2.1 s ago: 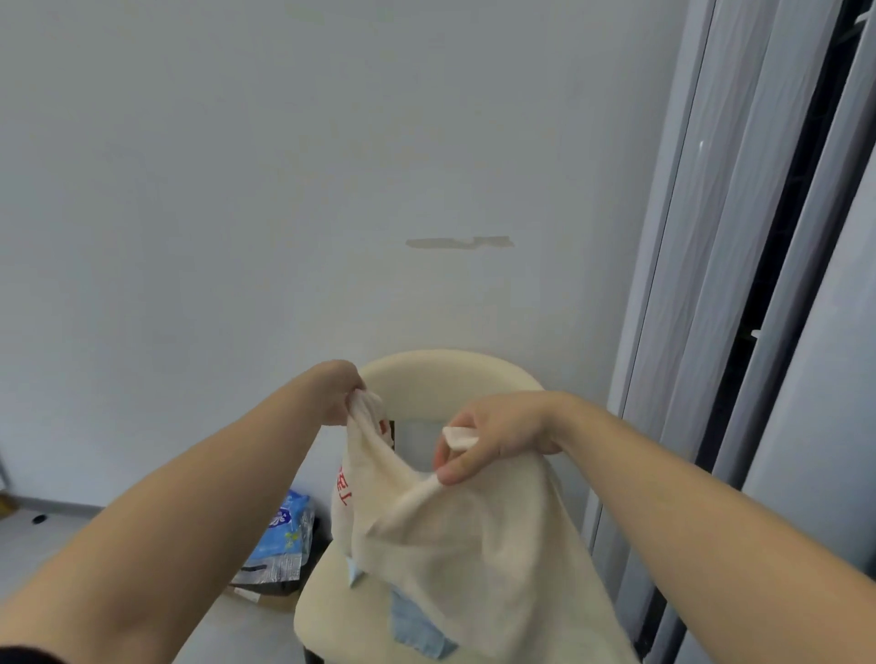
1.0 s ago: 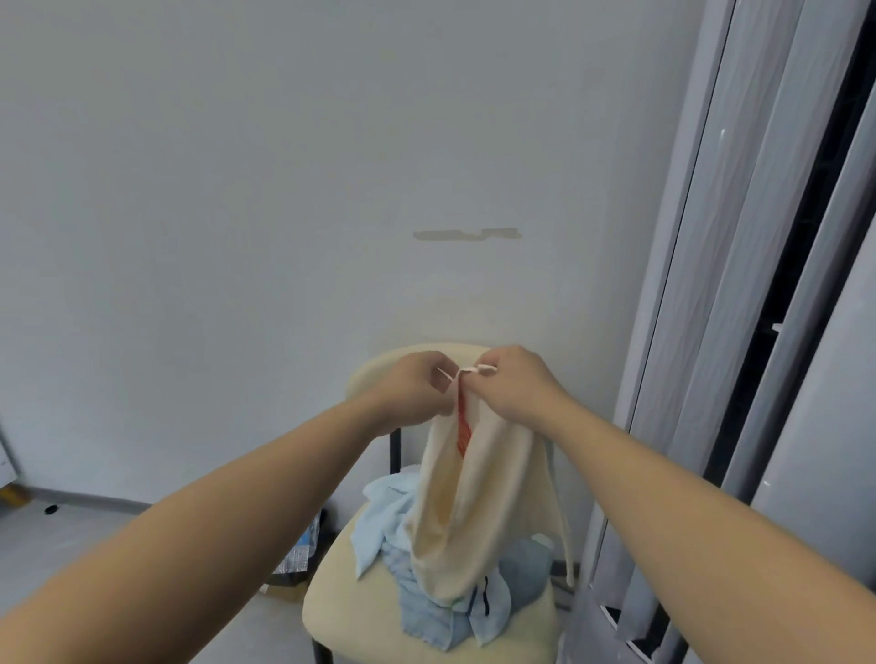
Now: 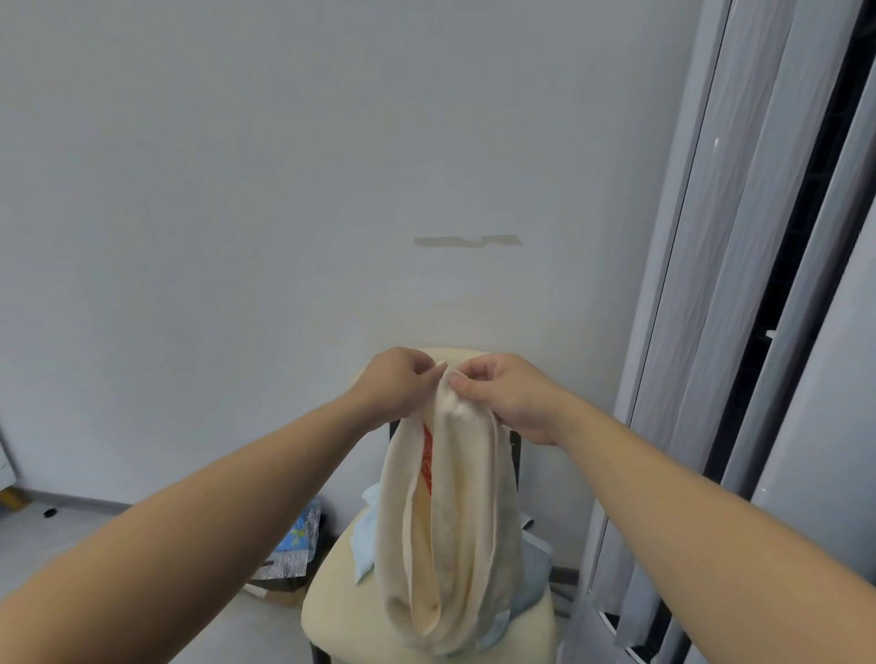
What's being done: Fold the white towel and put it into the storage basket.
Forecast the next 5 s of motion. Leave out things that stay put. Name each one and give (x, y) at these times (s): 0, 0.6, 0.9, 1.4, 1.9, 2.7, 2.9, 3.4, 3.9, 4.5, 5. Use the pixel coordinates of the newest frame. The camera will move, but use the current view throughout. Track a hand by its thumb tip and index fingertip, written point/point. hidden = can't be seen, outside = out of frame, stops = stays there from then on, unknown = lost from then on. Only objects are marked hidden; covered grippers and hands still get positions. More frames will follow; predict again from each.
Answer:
cream-white towel: (454, 509) (445, 509) (440, 504) (439, 501) (415, 491) (417, 485) (416, 485) (418, 477) (410, 470) (399, 474) (416, 486)
left hand: (444, 361)/(437, 389) (459, 365)/(451, 367) (450, 361)/(454, 356) (431, 338)/(460, 344) (406, 325)/(432, 324) (381, 334)/(394, 333) (416, 379)/(412, 354) (390, 343)/(380, 342) (363, 341)/(351, 348) (318, 379)/(311, 392) (327, 404)/(323, 412)
right hand: (449, 375)/(444, 390) (449, 366)/(468, 368) (450, 404)/(445, 393) (445, 401)/(458, 378) (460, 455)/(459, 450) (457, 448)/(476, 452) (467, 443)/(481, 449) (483, 484)/(492, 476) (526, 461)/(509, 469) (483, 438)/(476, 446) (552, 402)/(543, 412)

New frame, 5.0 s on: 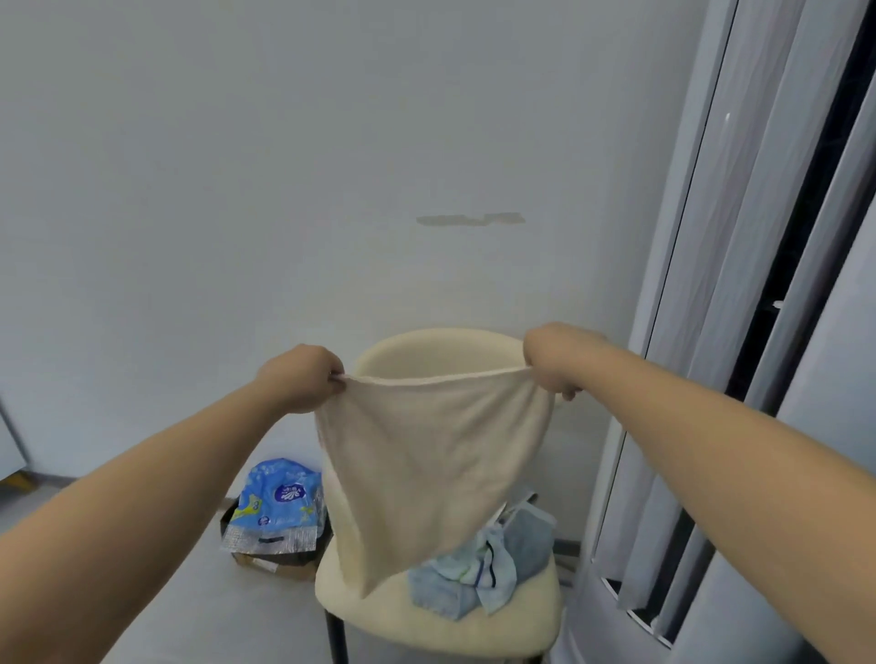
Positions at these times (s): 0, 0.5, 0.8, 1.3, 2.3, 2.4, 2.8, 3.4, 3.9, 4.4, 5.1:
cream-white towel: (427, 459) (439, 460) (445, 487) (455, 461) (445, 542) (444, 545) (438, 569) (436, 569) (441, 524) (451, 505) (446, 481)
left hand: (336, 382)/(333, 389) (337, 356)/(338, 366) (340, 381)/(341, 387) (355, 358)/(353, 368) (329, 548)/(335, 551) (326, 537)/(334, 539) (342, 535)/(349, 538) (352, 538)/(360, 527) (338, 484)/(359, 475) (349, 463)/(363, 459) (360, 440)/(355, 438)
right hand: (560, 376)/(551, 386) (561, 381)/(563, 391) (578, 408)/(583, 407) (565, 374)/(574, 380) (578, 564)/(571, 563) (584, 554)/(578, 556) (533, 535)/(525, 533) (510, 521)/(506, 512) (540, 487)/(541, 484) (561, 479)/(559, 488) (547, 451)/(543, 468)

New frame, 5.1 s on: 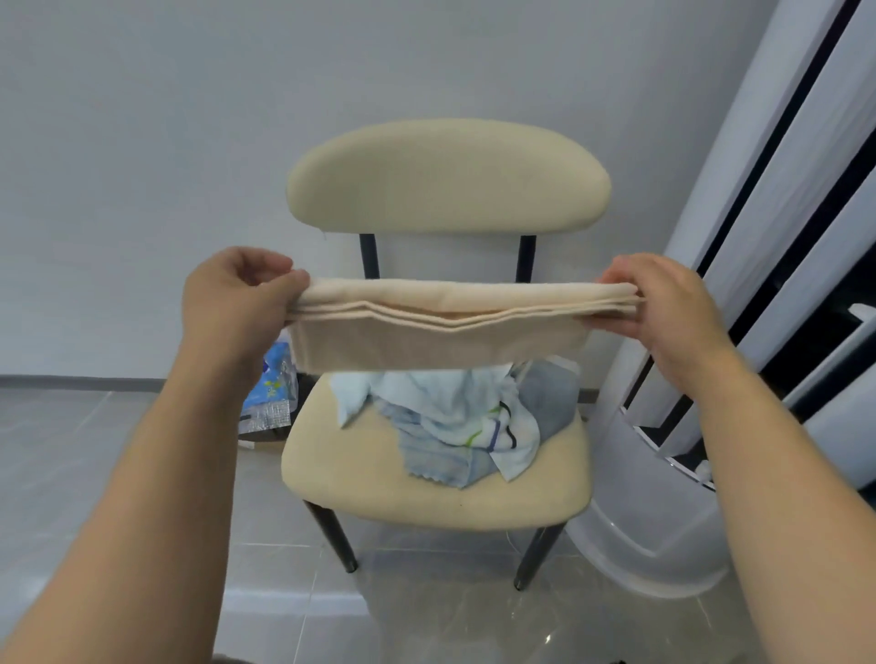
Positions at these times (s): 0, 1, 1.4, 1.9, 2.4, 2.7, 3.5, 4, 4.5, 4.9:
cream-white towel: (449, 323) (456, 382) (464, 370) (483, 374) (482, 376) (479, 373) (470, 378) (471, 386) (464, 382) (455, 379)
left hand: (300, 273)/(290, 270) (352, 387)/(365, 353) (360, 368)/(359, 321) (412, 347)/(418, 284) (462, 340)/(469, 272) (465, 305)/(451, 252) (460, 345)/(466, 264) (470, 323)/(483, 305) (462, 310)/(470, 303) (414, 303)/(425, 297)
right hand: (611, 264)/(601, 292) (548, 374)/(540, 350) (565, 353)/(561, 313) (553, 323)/(538, 273) (491, 342)/(490, 279) (481, 337)/(483, 284) (491, 327)/(501, 326) (477, 337)/(529, 328) (476, 345)/(508, 343) (514, 357)/(547, 371)

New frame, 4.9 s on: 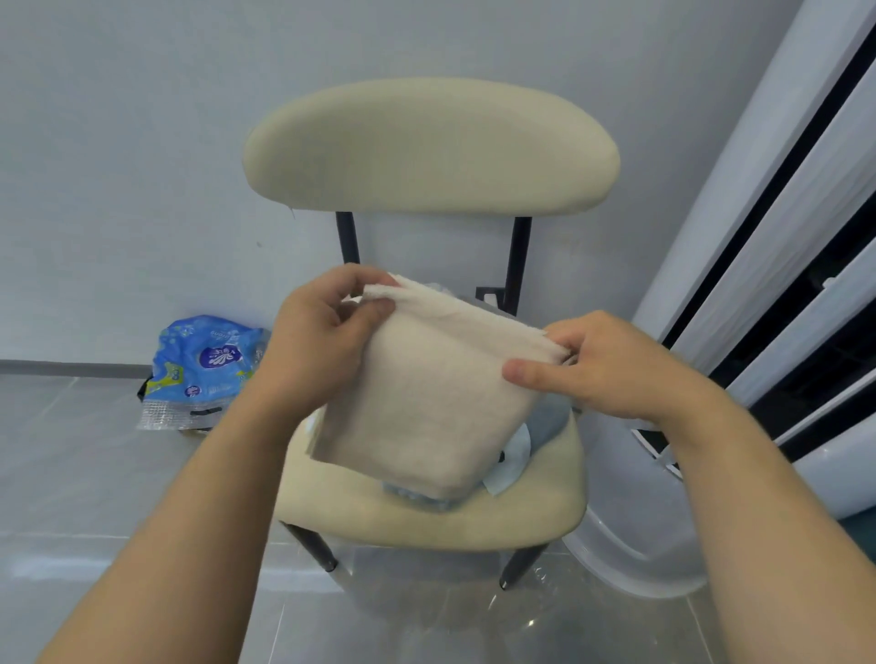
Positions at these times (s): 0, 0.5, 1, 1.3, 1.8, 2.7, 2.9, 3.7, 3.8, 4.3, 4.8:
cream-white towel: (431, 390) (478, 378) (451, 377) (464, 382) (452, 387) (460, 423) (454, 420) (445, 404) (430, 371) outside hidden
left hand: (384, 298)/(396, 292) (419, 324)/(431, 343) (396, 315)/(407, 334) (404, 341)/(409, 361) (390, 349)/(388, 377) (430, 393)/(411, 359) (396, 393)/(367, 363) (387, 394)/(378, 430) (367, 373)/(364, 412) outside unknown
right hand: (502, 368)/(540, 379) (518, 306)/(549, 275) (506, 317)/(499, 345) (520, 325)/(518, 359) (519, 339)/(518, 363) (494, 391)/(507, 364) (506, 388)/(523, 358) (491, 351)/(506, 377) (477, 308)/(496, 335) outside unknown

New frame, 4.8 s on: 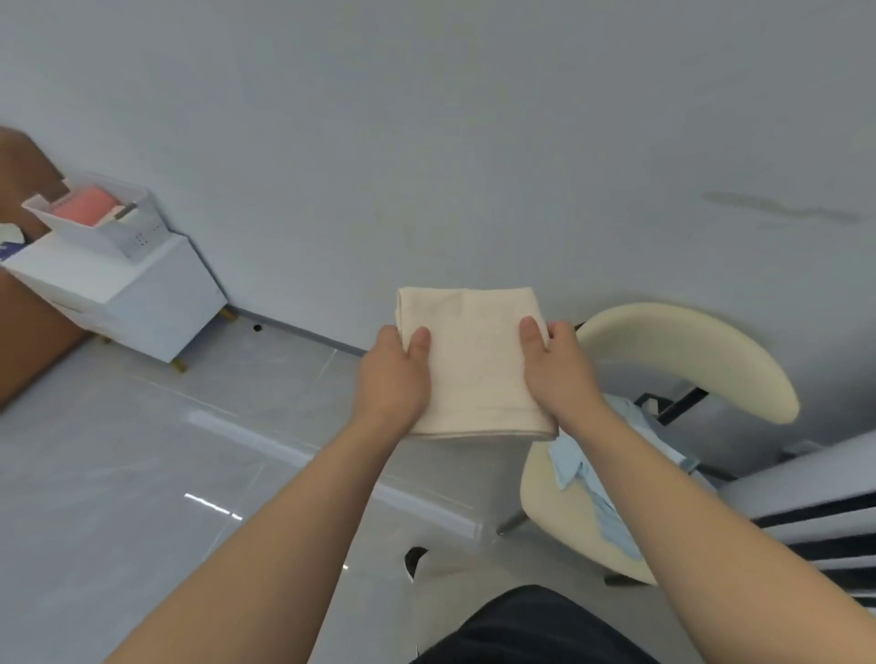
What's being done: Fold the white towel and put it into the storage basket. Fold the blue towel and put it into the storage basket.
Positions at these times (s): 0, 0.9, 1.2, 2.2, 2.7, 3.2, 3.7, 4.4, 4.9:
cream-white towel: (474, 361) (81, 235) (29, 213) (60, 174) (102, 203) (108, 209) stops
left hand: (416, 324)/(411, 353) (12, 201)/(24, 225) outside (27, 173)/(57, 171) (68, 211)/(100, 204) (75, 223)/(100, 207) (83, 230)/(114, 210) (50, 177)/(52, 177) (34, 219)/(45, 221)
right hand: (529, 316)/(534, 337) (124, 196)/(143, 218) (73, 181)/(93, 204) (66, 177)/(92, 176) (93, 216)/(117, 210) (103, 222)/(126, 216) (116, 225)/(137, 212) (63, 177)/(66, 179) (24, 247)/(30, 251)

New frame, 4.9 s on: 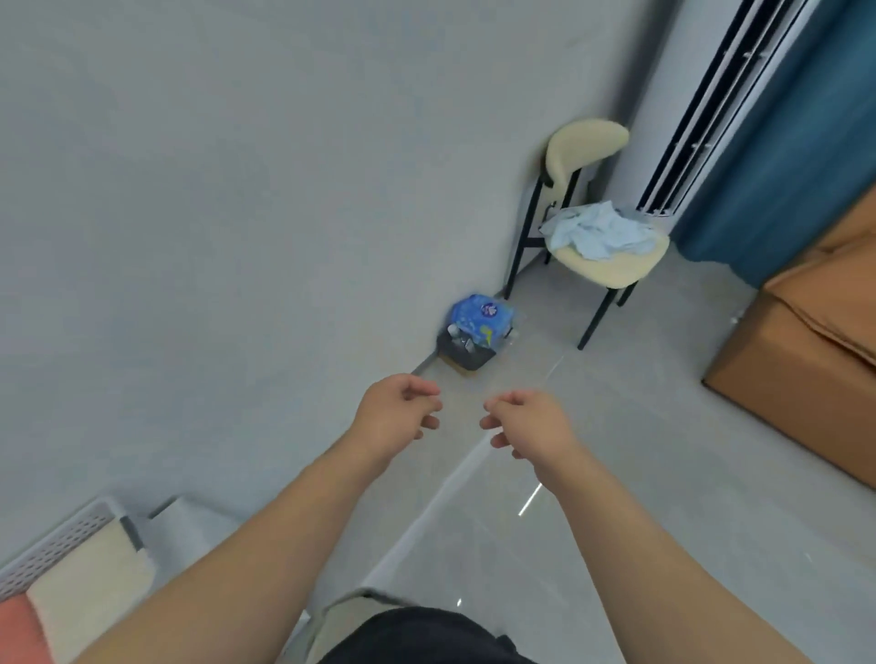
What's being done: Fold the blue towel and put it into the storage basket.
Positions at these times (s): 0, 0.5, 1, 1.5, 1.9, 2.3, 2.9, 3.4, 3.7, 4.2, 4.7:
left hand: (434, 404)/(435, 397) (607, 291)/(608, 286) (695, 205)/(697, 203) (714, 159)/(713, 157) (682, 142)/(682, 141) (669, 148)/(666, 148) (677, 196)/(675, 194) (646, 244)/(642, 245) (660, 239)/(657, 237) (661, 217)/(658, 214) (626, 226)/(613, 222)
right hand: (493, 404)/(487, 410) (672, 280)/(664, 286) (755, 194)/(746, 200) (763, 144)/(758, 150) (734, 132)/(733, 137) (705, 138)/(705, 145) (676, 186)/(676, 194) (649, 232)/(644, 228) (662, 225)/(656, 224) (658, 226)/(643, 217) (626, 211)/(614, 202)

